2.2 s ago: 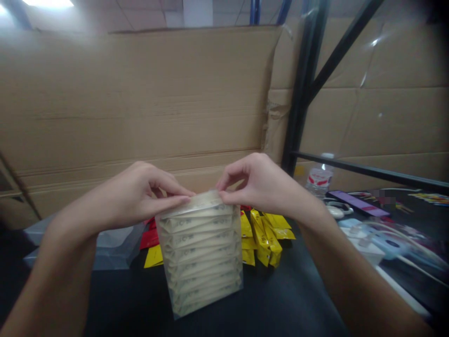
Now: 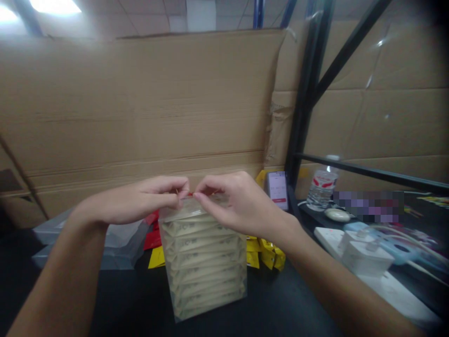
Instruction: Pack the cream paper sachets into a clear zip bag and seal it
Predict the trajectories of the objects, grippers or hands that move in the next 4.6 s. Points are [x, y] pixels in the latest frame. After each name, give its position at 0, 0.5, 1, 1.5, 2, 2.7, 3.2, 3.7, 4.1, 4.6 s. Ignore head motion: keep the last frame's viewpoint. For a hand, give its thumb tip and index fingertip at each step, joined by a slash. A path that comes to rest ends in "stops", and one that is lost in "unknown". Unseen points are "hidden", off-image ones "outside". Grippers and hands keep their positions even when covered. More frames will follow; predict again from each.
left hand: [186, 204]/[180, 207] [184, 204]/[182, 210] [184, 204]/[178, 210] [185, 204]/[183, 206] [187, 207]/[181, 209] [185, 205]/[185, 205] [184, 210]/[185, 210] [174, 220]/[188, 210] [175, 218]/[188, 203] [172, 241]/[191, 208]
right hand: [200, 198]/[197, 200] [197, 211]/[188, 213] [196, 220]/[184, 219] [194, 218]/[189, 219] [196, 217]/[189, 219] [190, 229]/[185, 213] [193, 235]/[187, 220] [218, 211]/[212, 201] [224, 212]/[217, 203] [221, 225]/[210, 193]

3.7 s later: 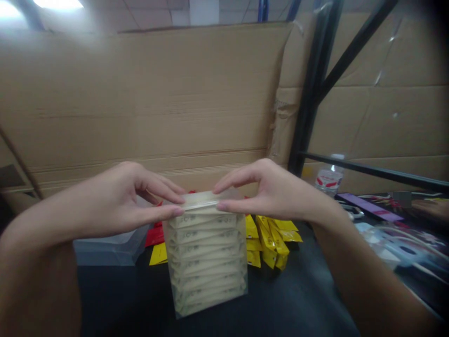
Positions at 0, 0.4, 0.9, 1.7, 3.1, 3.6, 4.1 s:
clear pack of cream sachets: [206, 254] [209, 254] [209, 255] [209, 194] hidden hidden [104, 306]
left hand: [176, 217]/[190, 208] [177, 215]/[190, 200] [174, 238]/[193, 205] [188, 182]/[192, 138] unknown
right hand: [220, 209]/[214, 198] [227, 210]/[220, 200] [224, 223]/[212, 190] [225, 162]/[224, 144] [223, 179]/[221, 187] [245, 174]/[236, 176] [241, 184]/[233, 185]

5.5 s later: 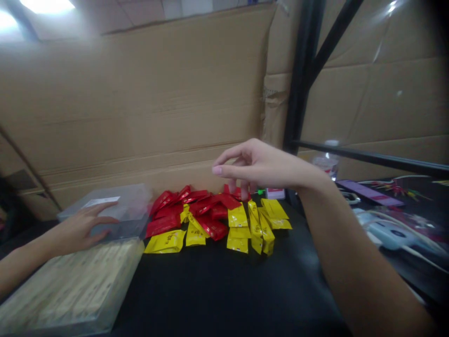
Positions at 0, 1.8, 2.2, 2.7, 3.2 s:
clear plastic box with white label: [107, 205] hidden [89, 206] [80, 210] [62, 208]
clear plastic box with white label: [123, 231] [123, 231] [116, 231] [65, 236] [93, 224]
right hand: [213, 175]/[213, 178] [221, 169]/[219, 170] [229, 164]/[224, 167] [229, 165]/[224, 168] [235, 161]/[228, 162]

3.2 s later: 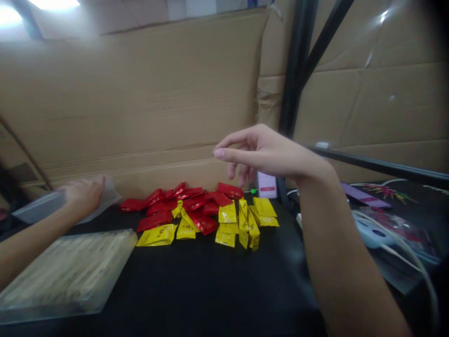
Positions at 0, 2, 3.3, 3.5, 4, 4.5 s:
clear plastic box with white label: [60, 199] hidden [204, 181] [227, 165] [233, 159] [227, 181]
clear plastic box with white label: [88, 215] [169, 230] [169, 230] [162, 249] hidden hidden
right hand: [214, 160]/[212, 162] [214, 168]/[211, 167] [211, 168]/[211, 154] [232, 151]/[232, 144] [241, 145]/[242, 137] [230, 162]/[227, 153]

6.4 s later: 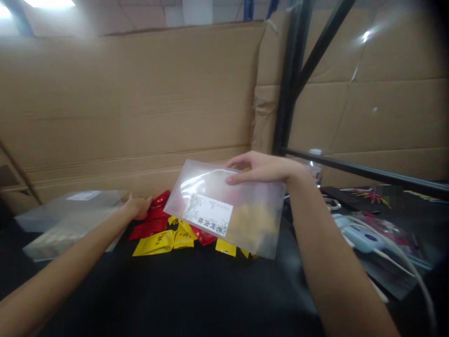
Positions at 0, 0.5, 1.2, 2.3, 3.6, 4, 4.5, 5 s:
clear plastic box with white label: [226, 206] [225, 207] [195, 236] [175, 235] [179, 230] [186, 227] [177, 226] [181, 232]
red foil sachet: hidden hidden [188, 194] [228, 192] [225, 209] [215, 212] [203, 221] [185, 242]
left hand: [155, 208]/[153, 201] [155, 195]/[156, 187] [172, 198]/[163, 194] [147, 267]/[162, 219] [157, 262]/[150, 212] [153, 227]/[144, 208] [151, 225]/[142, 206] [152, 226]/[149, 207]
right hand: [227, 183]/[223, 176] [223, 186]/[221, 177] [200, 218]/[191, 195] [233, 190]/[235, 189] [225, 200]/[224, 198] [227, 205]/[224, 205] [216, 220]/[218, 210] [210, 234]/[197, 231]

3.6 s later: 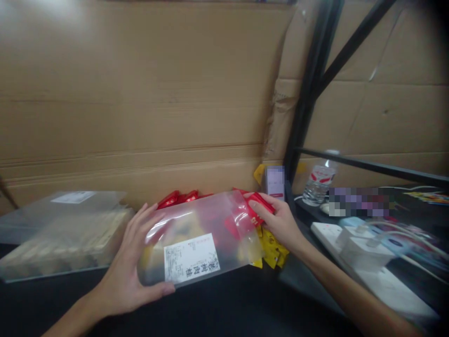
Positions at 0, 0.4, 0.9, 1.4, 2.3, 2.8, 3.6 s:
clear plastic box with white label: [198, 239] [201, 234] [192, 233] [198, 241] [223, 271] [240, 285] [192, 220]
red foil sachet: [249, 213] [237, 217] [225, 227] [213, 256] [196, 244] [179, 249] [141, 248]
left hand: [172, 280]/[162, 218] [164, 235]/[149, 211] [164, 233]/[148, 209] [164, 235]/[156, 211] [173, 251]/[165, 219] [180, 255]/[174, 228] [149, 228]/[160, 221]
right hand: [251, 202]/[245, 200] [253, 209]/[246, 208] [241, 226]/[242, 214] [240, 244]/[229, 242] [212, 266]/[222, 261] [201, 287]/[179, 264] [262, 172]/[257, 176]

